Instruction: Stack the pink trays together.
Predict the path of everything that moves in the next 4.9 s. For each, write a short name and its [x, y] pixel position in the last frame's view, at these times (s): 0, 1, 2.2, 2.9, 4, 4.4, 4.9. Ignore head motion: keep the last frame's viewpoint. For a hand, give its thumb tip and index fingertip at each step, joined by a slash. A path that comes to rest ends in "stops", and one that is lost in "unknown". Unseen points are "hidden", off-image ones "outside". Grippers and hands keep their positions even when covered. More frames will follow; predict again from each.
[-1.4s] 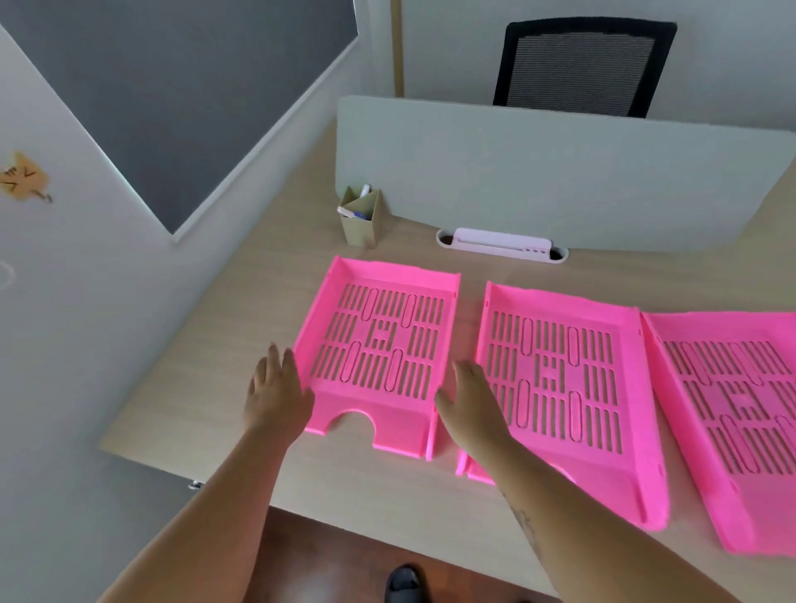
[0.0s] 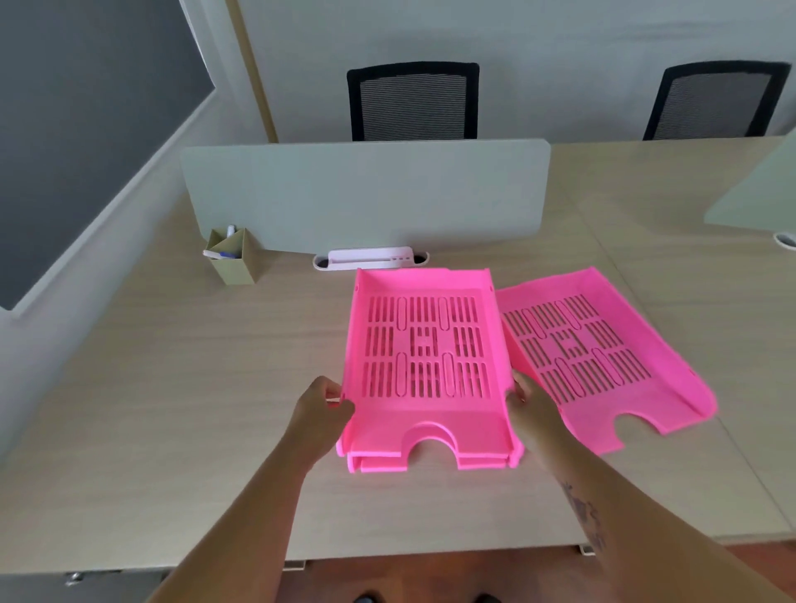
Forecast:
pink plastic letter tray: [425, 354] [393, 350] [367, 324] [365, 329] [374, 324] stops
pink plastic letter tray: [582, 354] [582, 354] [582, 354] [582, 354] [572, 356] [552, 292] [369, 276]
left hand: [346, 404]/[346, 399] [306, 390]/[339, 408] [290, 398]/[300, 392] [287, 407]/[293, 405] [561, 401]/[539, 388] [501, 307]/[516, 312] [281, 302]/[303, 296]
right hand: [511, 390]/[510, 366] [474, 377]/[458, 411] [429, 389]/[439, 380] [423, 396]/[436, 381] [686, 381]/[679, 364] [667, 316]/[657, 310] [461, 298]/[453, 294]

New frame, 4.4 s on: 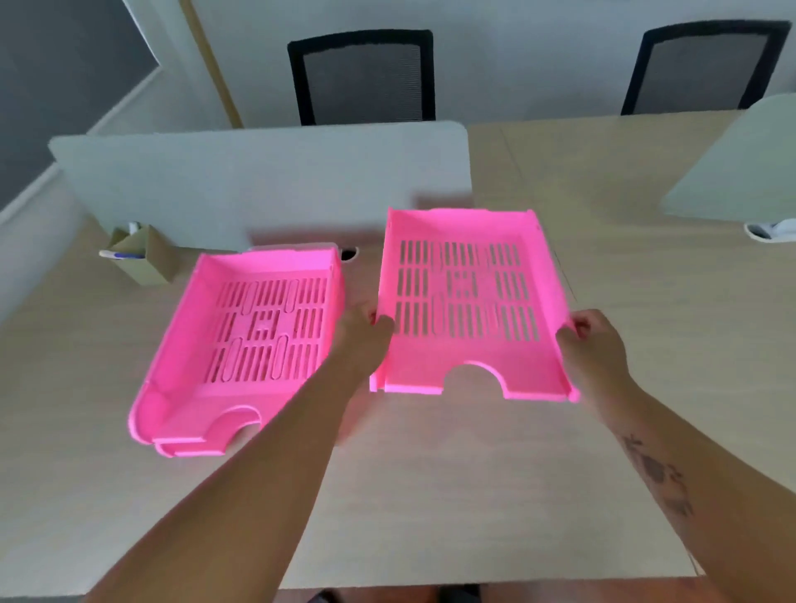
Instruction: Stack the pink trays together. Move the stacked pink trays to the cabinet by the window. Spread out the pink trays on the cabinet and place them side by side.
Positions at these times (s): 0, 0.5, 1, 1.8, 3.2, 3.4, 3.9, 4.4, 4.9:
pink plastic letter tray: [255, 338] [255, 338] [255, 338] [244, 369] hidden hidden hidden hidden hidden
pink plastic letter tray: [230, 423] [230, 423] [230, 423] [232, 398] hidden hidden hidden hidden hidden
pink plastic letter tray: [465, 298] [241, 285] [240, 317] [234, 293] hidden hidden hidden hidden hidden
left hand: [380, 323]/[396, 328] [120, 320]/[143, 314] [129, 350]/[157, 347] [119, 352]/[146, 350] unknown
right hand: [570, 333]/[563, 324] [322, 316]/[313, 312] [304, 343]/[309, 341] [279, 351]/[299, 341] unknown

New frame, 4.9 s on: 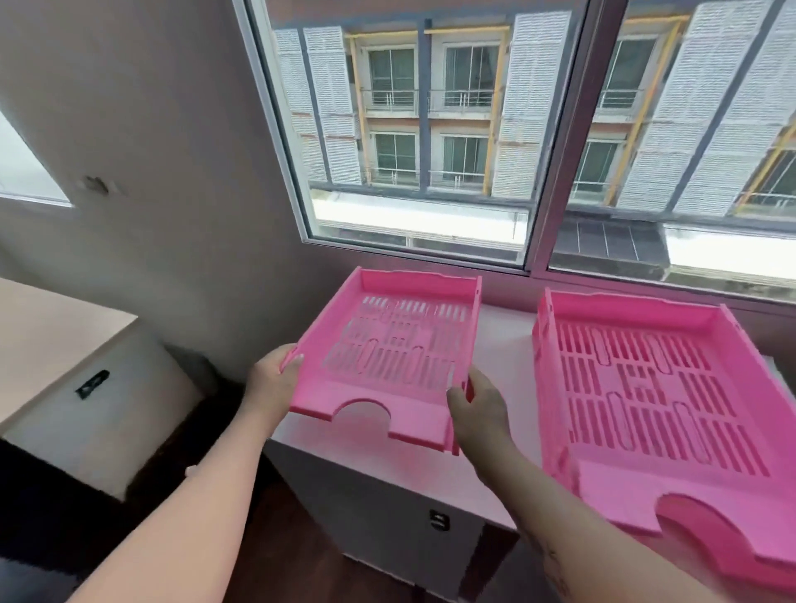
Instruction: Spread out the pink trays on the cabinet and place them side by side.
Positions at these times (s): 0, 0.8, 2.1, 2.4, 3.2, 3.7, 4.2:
pink plastic letter tray: [647, 404] [647, 404] outside [756, 448] [736, 435] [713, 415] [713, 415]
pink plastic letter tray: [640, 510] [640, 510] [583, 406] [553, 397] [538, 390] [524, 376] [524, 376]
pink plastic letter tray: [392, 348] [365, 356] stops
left hand: [298, 358]/[307, 349] [489, 347]/[472, 328] [626, 484]/[587, 432] [583, 466]/[560, 422] [570, 456]/[553, 414] [518, 416]/[496, 373] [444, 397]/[429, 363]
right hand: [457, 388]/[442, 381] [702, 361]/[719, 342] outside outside [697, 486]/[703, 440] [658, 447]/[672, 410] [605, 454]/[635, 400]

